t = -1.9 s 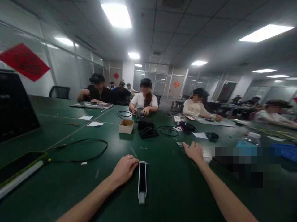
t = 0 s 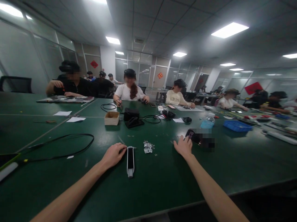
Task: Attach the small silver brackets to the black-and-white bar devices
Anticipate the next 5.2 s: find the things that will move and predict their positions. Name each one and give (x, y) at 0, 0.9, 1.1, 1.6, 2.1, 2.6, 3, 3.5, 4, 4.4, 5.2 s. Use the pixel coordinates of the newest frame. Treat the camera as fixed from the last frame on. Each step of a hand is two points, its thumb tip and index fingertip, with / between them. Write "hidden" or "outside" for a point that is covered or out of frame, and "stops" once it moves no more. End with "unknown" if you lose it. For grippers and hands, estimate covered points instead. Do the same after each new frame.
left hand: (126, 149)/(128, 149) (126, 148)/(128, 149) (126, 148)/(128, 149) (126, 149)/(128, 149) (126, 149)/(127, 149) (126, 149)/(128, 149) (126, 149)/(127, 150) (126, 150)/(126, 153) stops
right hand: (175, 141)/(182, 135) (182, 140)/(192, 140) (185, 140)/(194, 140) (183, 140)/(193, 139) (171, 142)/(178, 138) (170, 142)/(175, 139) (164, 141)/(163, 138) (161, 136)/(158, 131) (153, 145)/(150, 145) (154, 146)/(153, 148) (156, 146)/(156, 148)

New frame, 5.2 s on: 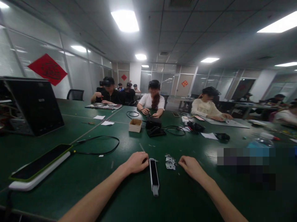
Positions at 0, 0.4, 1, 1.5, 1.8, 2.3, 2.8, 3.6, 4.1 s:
black-and-white bar device: (154, 175) (154, 175) (154, 175) (159, 181) stops
left hand: (148, 162)/(146, 164) (149, 161)/(148, 164) (151, 162)/(150, 165) (152, 165)/(151, 168) stops
right hand: (180, 162)/(179, 164) (183, 166)/(184, 170) (167, 160)/(163, 160) (164, 166)/(160, 165) (164, 169)/(161, 167) (161, 169)/(158, 165) (162, 169)/(162, 167) (179, 165)/(176, 165) (178, 160)/(178, 162)

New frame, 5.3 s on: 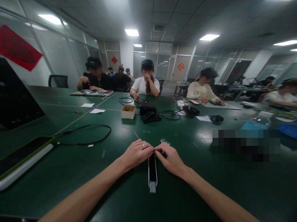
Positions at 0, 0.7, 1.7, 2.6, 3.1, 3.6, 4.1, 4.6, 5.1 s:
left hand: (153, 151)/(153, 151) (143, 153)/(145, 154) (144, 151)/(144, 151) (146, 152)/(146, 152) stops
right hand: (156, 151)/(154, 153) (159, 154)/(158, 154) (159, 153)/(157, 153) (171, 142)/(169, 141) (171, 142)/(171, 143) (170, 141)/(171, 144) (172, 142)/(171, 142) (173, 143)/(172, 144) (171, 142)/(171, 141)

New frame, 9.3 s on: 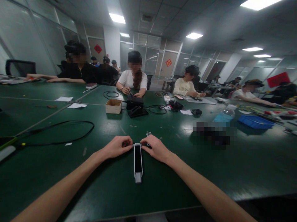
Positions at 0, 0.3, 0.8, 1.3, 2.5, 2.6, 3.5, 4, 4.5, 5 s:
left hand: (133, 147)/(132, 147) (133, 147)/(132, 147) (132, 148)/(132, 147) (132, 147)/(132, 147) (138, 148)/(140, 147) (138, 149)/(141, 146) (130, 149)/(132, 147) (133, 147)/(134, 146) stops
right hand: (142, 148)/(140, 145) (155, 138)/(153, 137) (166, 140)/(163, 141) (162, 139)/(161, 140) (141, 145)/(142, 146) (141, 145)/(142, 146) (145, 148)/(143, 147) (163, 129)/(163, 128) (189, 128)/(188, 132) (193, 128)/(191, 131)

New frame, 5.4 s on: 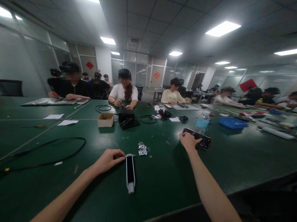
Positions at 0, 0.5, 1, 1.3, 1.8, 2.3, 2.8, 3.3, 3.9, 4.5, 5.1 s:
right hand: (181, 134)/(181, 137) (178, 134)/(178, 137) (160, 137)/(161, 142) (158, 138)/(159, 143) (150, 141)/(152, 145) (149, 150)/(148, 150) (149, 149)/(149, 149) (150, 149)/(149, 150) (149, 144)/(146, 146) (139, 155)/(136, 156) (138, 155)/(135, 156)

